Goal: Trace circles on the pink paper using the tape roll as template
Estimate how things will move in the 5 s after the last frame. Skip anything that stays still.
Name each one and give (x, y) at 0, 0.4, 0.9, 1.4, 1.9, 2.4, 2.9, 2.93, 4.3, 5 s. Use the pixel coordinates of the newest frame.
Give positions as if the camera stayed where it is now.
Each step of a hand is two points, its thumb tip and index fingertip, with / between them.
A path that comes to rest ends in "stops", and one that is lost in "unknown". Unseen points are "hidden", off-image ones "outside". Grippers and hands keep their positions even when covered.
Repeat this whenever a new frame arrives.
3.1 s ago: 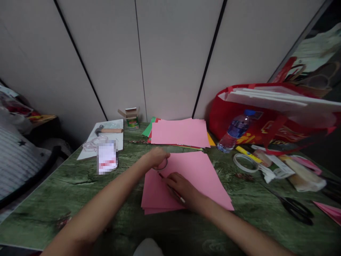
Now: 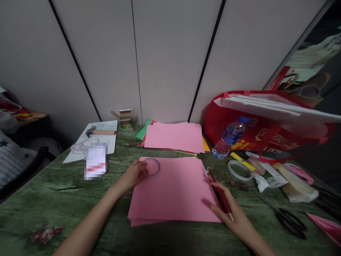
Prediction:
thin tape roll: (152, 167) (152, 166) (162, 159) (172, 166) (172, 165) (171, 166) stops
red pencil: (221, 193) (212, 195) (214, 193) (185, 146) (181, 147) (177, 149) (177, 148) (177, 148) (159, 149) (156, 151)
left hand: (145, 175)/(148, 176) (143, 173)/(147, 176) (157, 167)/(160, 170) (166, 180)/(172, 178) (166, 182)/(174, 178) (165, 182)/(174, 177) (166, 183)/(174, 176) (166, 183)/(174, 176) (172, 187)/(176, 180) (172, 186)/(177, 177)
right hand: (212, 204)/(211, 184) (203, 218)/(204, 188) (207, 216)/(206, 185) (183, 146)/(180, 145) (180, 145)/(177, 146) (176, 147)/(173, 149) (175, 147)/(173, 150) (175, 147)/(173, 150) (159, 154)/(157, 155) (158, 157)/(155, 158)

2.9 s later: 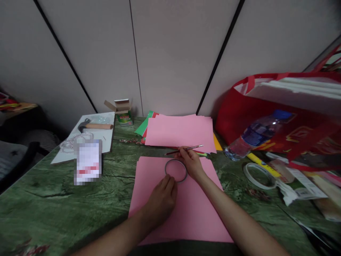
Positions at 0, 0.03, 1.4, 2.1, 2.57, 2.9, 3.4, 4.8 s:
red pencil: (184, 149) (184, 149) (162, 149) (158, 151) (162, 148) (168, 146) (177, 141) (206, 159)
left hand: (170, 192)/(179, 183) (170, 192)/(179, 183) (177, 196)/(181, 187) (177, 195)/(183, 184) (176, 195)/(182, 184) (176, 196)/(182, 185) (175, 195)/(182, 185) (172, 194)/(181, 184)
right hand: (181, 149)/(179, 150) (181, 149)/(179, 151) (161, 156)/(159, 157) (160, 159)/(156, 161) (161, 156)/(160, 158) (166, 152)/(165, 155) (172, 149)/(173, 153) (195, 163)/(195, 167)

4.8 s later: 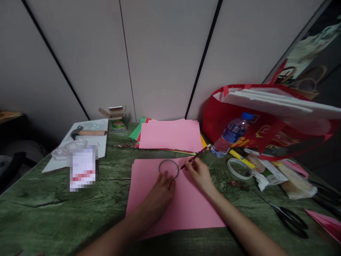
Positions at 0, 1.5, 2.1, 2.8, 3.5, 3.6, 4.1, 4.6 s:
red pencil: (194, 157) (201, 177) (191, 204) (173, 202) (193, 208) (195, 206) (196, 205) (163, 203)
left hand: (166, 191)/(175, 182) (162, 171)/(176, 168) (164, 173)/(172, 173) (161, 172)/(173, 171) (163, 171)/(173, 170) (162, 171)/(173, 170) (163, 171)/(174, 164) (164, 174)/(171, 169)
right hand: (185, 161)/(186, 165) (190, 172)/(186, 172) (181, 196)/(176, 194) (169, 194)/(163, 190) (187, 202)/(178, 195) (188, 200)/(180, 194) (190, 199)/(184, 196) (168, 204)/(158, 194)

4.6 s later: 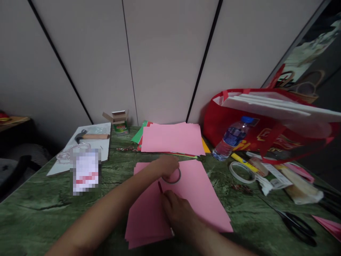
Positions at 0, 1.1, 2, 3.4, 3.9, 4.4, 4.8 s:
thin tape roll: (171, 174) (172, 173) (195, 173) stops
red pencil: (166, 207) (217, 198) (223, 195) (205, 151) (205, 150) (203, 150) (190, 149)
left hand: (166, 177)/(173, 172) (163, 183)/(167, 184) (191, 187)/(196, 185) (199, 193)/(201, 185) (198, 191)/(200, 184) (198, 191)/(200, 183) (198, 191)/(199, 186)
right hand: (170, 208)/(161, 197) (210, 198)/(204, 187) (217, 199)/(212, 188) (200, 150)/(199, 156) (198, 150)/(198, 156) (196, 150)/(196, 155) (187, 152)/(185, 151)

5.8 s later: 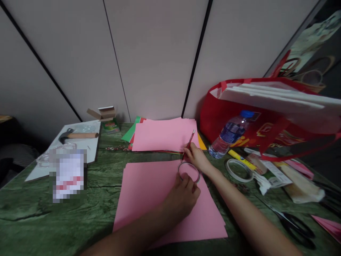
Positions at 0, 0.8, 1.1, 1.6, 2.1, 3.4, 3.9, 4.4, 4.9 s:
red pencil: (188, 145) (214, 156) (222, 169) (209, 158) (180, 154) (240, 176) (214, 211) (190, 198) (205, 208)
left hand: (193, 194)/(194, 186) (193, 193)/(194, 185) (192, 192)/(194, 186) (193, 194)/(193, 185) (195, 196)/(195, 186) (190, 189)/(192, 188) (184, 174)/(193, 182) (190, 171)/(197, 174) (190, 170)/(196, 175)
right hand: (184, 148)/(184, 149) (207, 158)/(207, 160) (214, 170)/(213, 171) (202, 161)/(201, 160) (177, 159)/(177, 160) (233, 175)/(229, 179) (205, 205)/(199, 200) (189, 196)/(180, 186) (199, 204)/(190, 198)

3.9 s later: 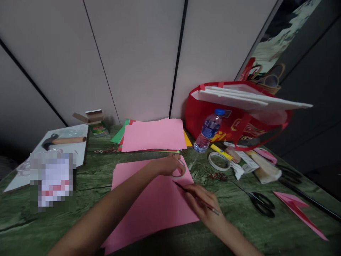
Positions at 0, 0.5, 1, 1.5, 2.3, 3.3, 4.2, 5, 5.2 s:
thin tape roll: (177, 167) (177, 168) (177, 169) (177, 169) (176, 168) (179, 196) (184, 197) stops
red pencil: (196, 198) (176, 190) (188, 197) (208, 186) (203, 202) (206, 171) (198, 173) (198, 171) (194, 169)
left hand: (171, 170)/(180, 176) (176, 167)/(183, 169) (177, 165)/(182, 169) (176, 165)/(183, 170) (169, 178)/(173, 179) (175, 212)/(178, 210) (171, 215)/(180, 209) (174, 213)/(184, 205) (183, 209)/(192, 202)
right hand: (188, 194)/(183, 190) (176, 188)/(168, 181) (183, 194)/(176, 190) (198, 183)/(194, 182) (190, 221)/(189, 195) (209, 164)/(192, 164) (195, 170)/(191, 171) (195, 168)/(191, 172) (192, 165)/(190, 173)

